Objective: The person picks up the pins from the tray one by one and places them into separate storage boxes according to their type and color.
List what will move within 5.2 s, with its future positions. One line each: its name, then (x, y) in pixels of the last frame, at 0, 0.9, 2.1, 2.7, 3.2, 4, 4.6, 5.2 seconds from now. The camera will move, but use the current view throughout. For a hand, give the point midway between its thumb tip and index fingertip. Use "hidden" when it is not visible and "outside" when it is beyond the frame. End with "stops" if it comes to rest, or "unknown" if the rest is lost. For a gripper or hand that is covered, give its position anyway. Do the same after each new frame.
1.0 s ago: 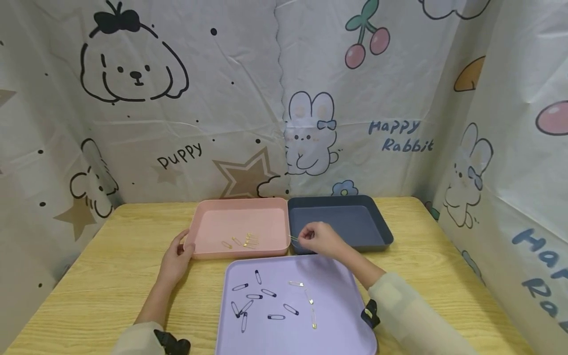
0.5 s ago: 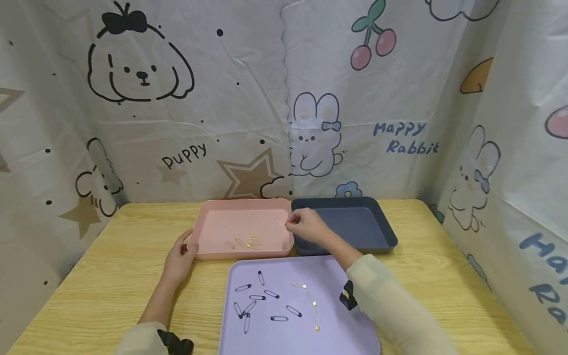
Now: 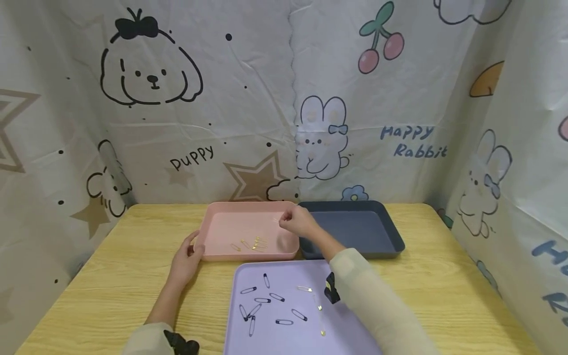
right hand: (282, 223) (273, 223) (280, 220) (296, 230) (306, 242) (312, 264) (311, 286) (310, 285)

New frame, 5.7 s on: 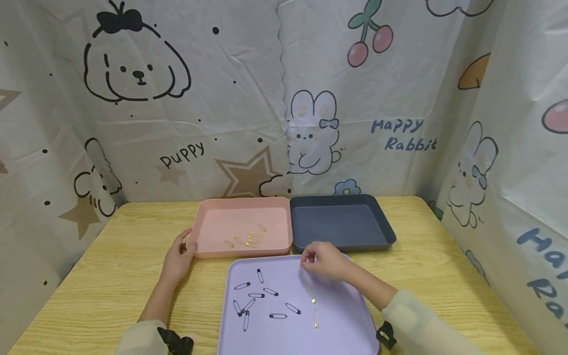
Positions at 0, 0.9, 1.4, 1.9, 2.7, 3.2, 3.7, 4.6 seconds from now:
gold safety pin: (297, 264) (280, 221) (274, 216) (271, 216) (270, 220) stops
right hand: (302, 262) (286, 222) (283, 216) (278, 214) (276, 216) (276, 215) (280, 213) (295, 227)

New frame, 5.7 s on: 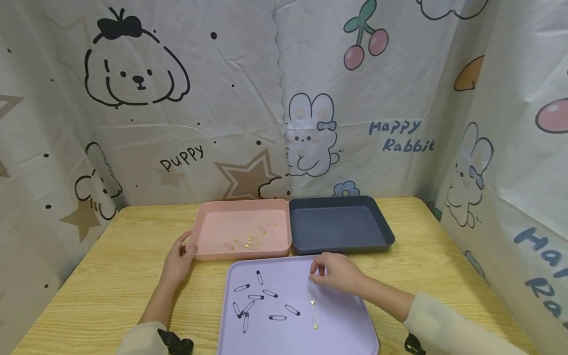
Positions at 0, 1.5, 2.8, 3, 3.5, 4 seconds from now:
gold safety pin: (310, 297) (304, 274) (251, 209) (246, 209) (239, 216) (234, 220)
right hand: (311, 273) (310, 272) (257, 212) (252, 212) (244, 216) (240, 220)

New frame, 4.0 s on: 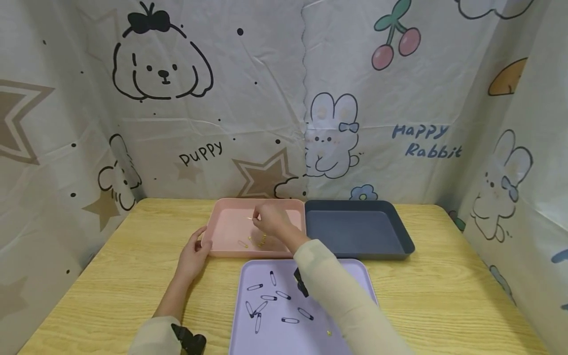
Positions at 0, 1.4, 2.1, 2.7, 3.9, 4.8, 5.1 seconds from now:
gold safety pin: (250, 218) (262, 235) stops
right hand: (256, 218) (272, 221) (280, 232) (295, 244) (329, 315) (336, 328) (338, 325)

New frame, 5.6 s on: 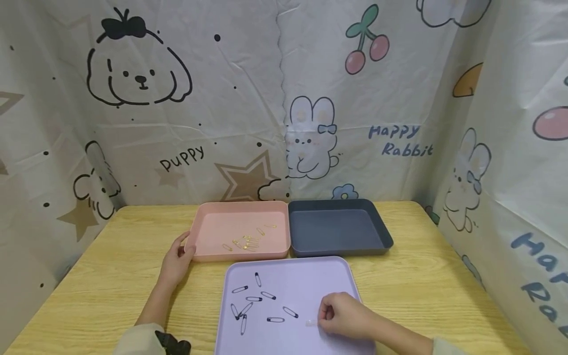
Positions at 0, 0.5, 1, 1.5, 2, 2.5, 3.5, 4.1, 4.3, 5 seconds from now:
gold safety pin: (313, 323) (308, 281) (295, 237) (282, 219) (275, 210) (273, 209) (272, 216) (273, 221) stops
right hand: (322, 318) (315, 279) (300, 239) (287, 221) (282, 213) (282, 210) (278, 214) (276, 213) (278, 212) (309, 201)

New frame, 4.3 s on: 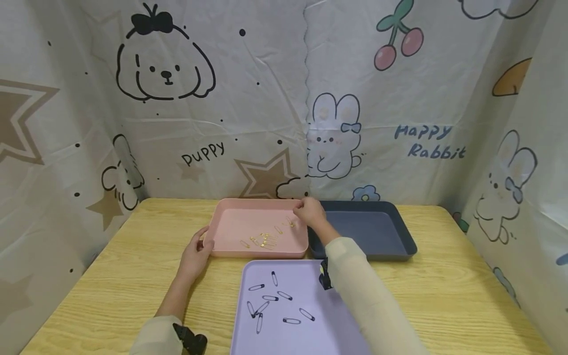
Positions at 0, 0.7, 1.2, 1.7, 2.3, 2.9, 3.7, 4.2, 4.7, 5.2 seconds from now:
left hand: (212, 231) (213, 232) (213, 232) (213, 231) (213, 231) (212, 230) (229, 240) (258, 277) (254, 284) (256, 282)
right hand: (297, 211) (328, 201) (360, 203) (392, 210) (400, 228) stops

